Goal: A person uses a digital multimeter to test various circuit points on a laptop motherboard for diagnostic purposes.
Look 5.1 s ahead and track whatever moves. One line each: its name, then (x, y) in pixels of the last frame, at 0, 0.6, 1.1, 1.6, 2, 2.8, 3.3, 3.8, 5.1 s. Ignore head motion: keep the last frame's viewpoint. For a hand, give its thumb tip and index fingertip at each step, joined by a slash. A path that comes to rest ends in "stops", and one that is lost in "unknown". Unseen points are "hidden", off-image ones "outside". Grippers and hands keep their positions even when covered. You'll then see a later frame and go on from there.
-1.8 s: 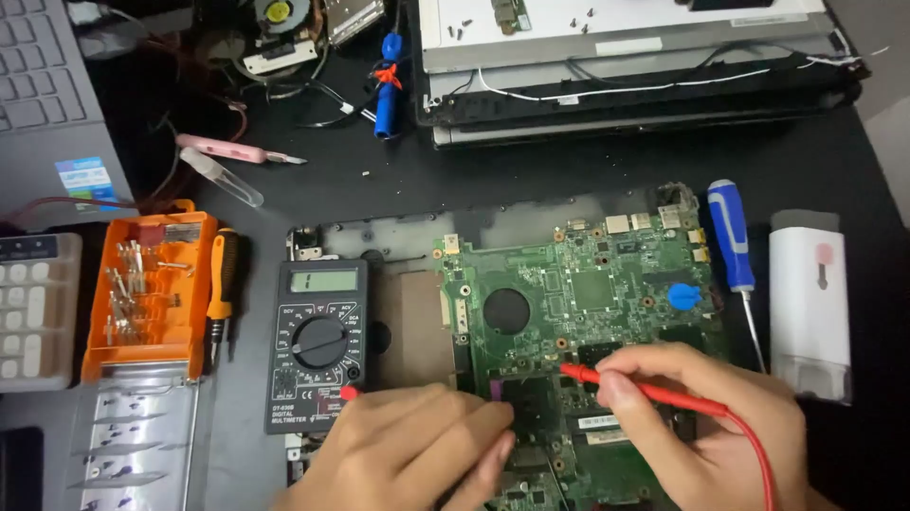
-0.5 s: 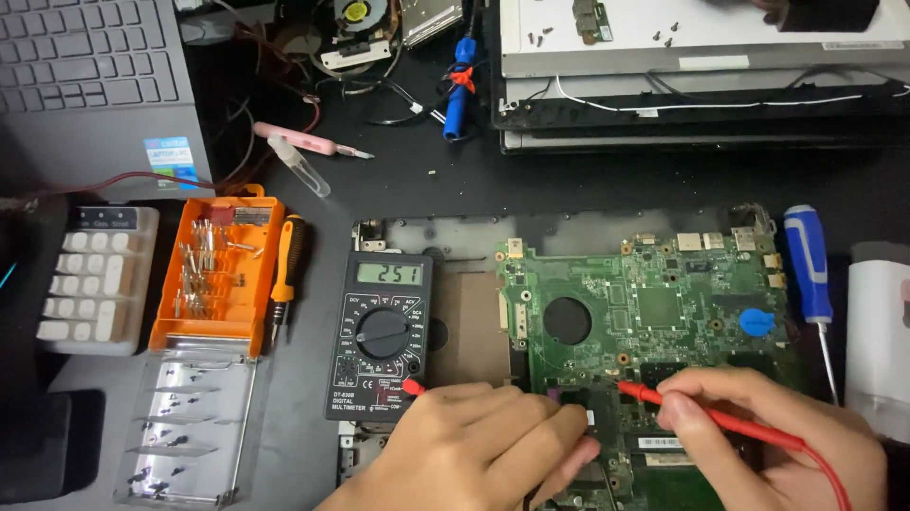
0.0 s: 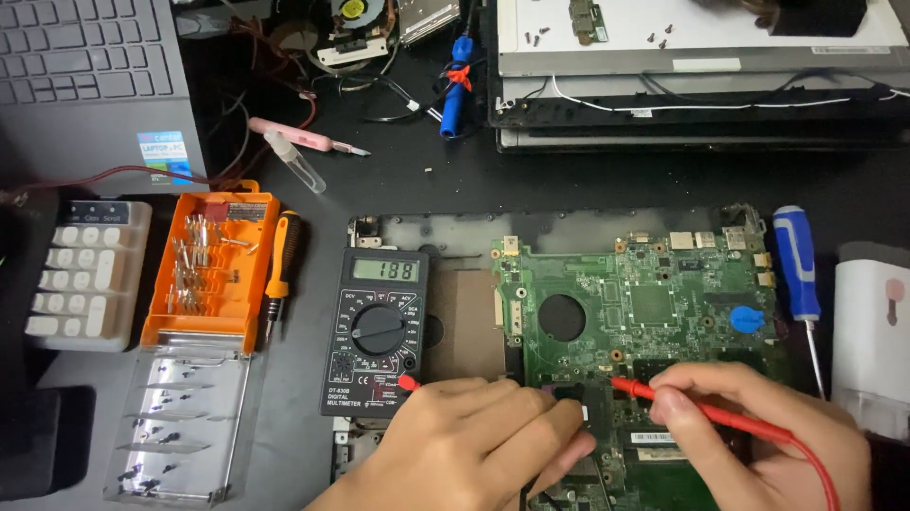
red multimeter probe: (700, 409) (695, 416) (697, 417) (696, 417) (696, 417) (727, 413) (715, 416) (714, 418) (728, 421)
left hand: (589, 436)/(574, 418) (589, 436)/(577, 419) (594, 434)/(571, 421) (593, 437)/(575, 422) (590, 438)/(577, 420) (588, 435)/(578, 418) (602, 449)/(590, 425) (601, 449)/(590, 421) (602, 455)/(593, 431)
right hand: (663, 390)/(648, 398) (655, 396)/(642, 402) (650, 393)/(639, 399) (653, 394)/(640, 399) (656, 396)/(641, 398) (692, 383)/(671, 400) (678, 386)/(662, 404) (675, 390)/(660, 401) (691, 383)/(675, 415)

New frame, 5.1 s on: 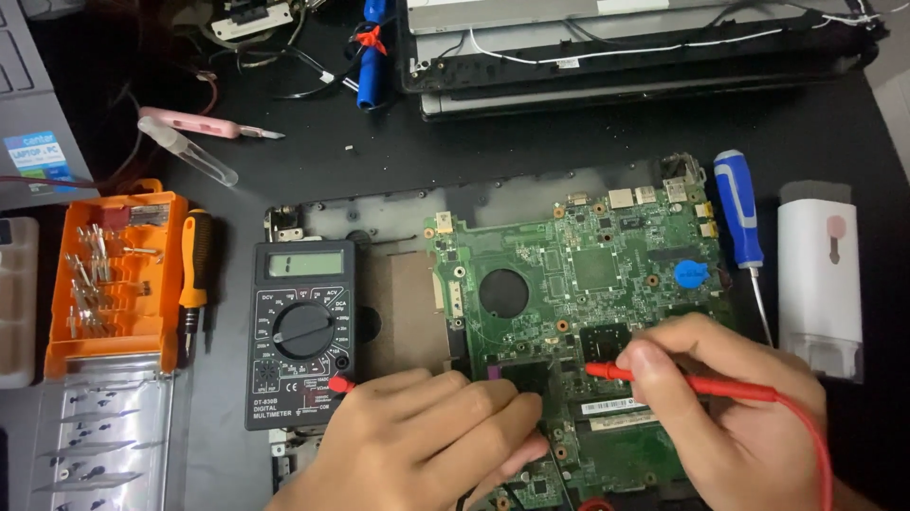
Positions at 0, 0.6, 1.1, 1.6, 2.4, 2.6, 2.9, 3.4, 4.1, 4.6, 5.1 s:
right hand: (639, 346)/(627, 381) (620, 358)/(620, 392) stops

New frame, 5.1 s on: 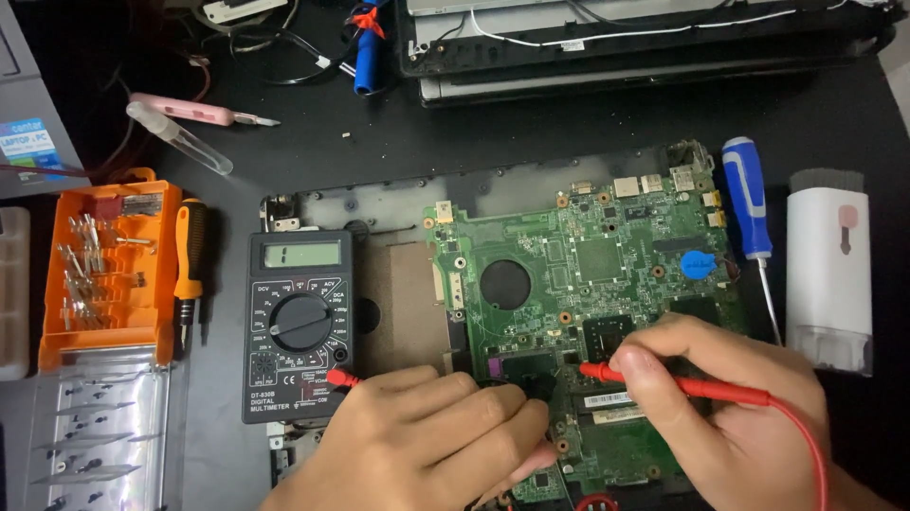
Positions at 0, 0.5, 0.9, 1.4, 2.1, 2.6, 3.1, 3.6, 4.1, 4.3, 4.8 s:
right hand: (627, 350)/(624, 376) (626, 350)/(624, 377) (630, 349)/(626, 375) (641, 342)/(629, 382) (638, 344)/(627, 384) (644, 341)/(626, 377) (639, 342)/(624, 378) stops

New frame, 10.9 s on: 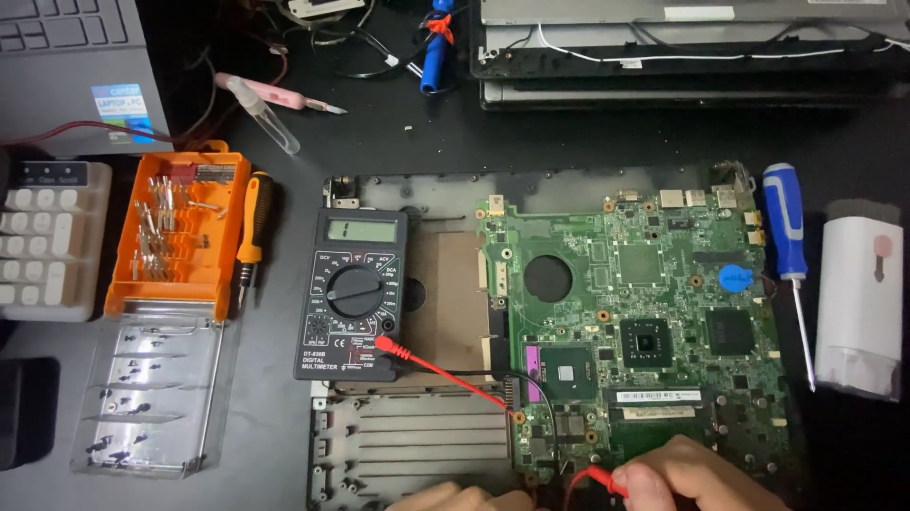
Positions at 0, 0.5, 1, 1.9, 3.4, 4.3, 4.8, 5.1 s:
red multimeter probe: (628, 491) (618, 489) (650, 498) (665, 492) (671, 490) stops
right hand: (631, 462)/(606, 490) (613, 502)/(608, 510) outside/(605, 477) (604, 479)/(611, 470) (637, 483)/(617, 463) (640, 470)/(617, 460) stops

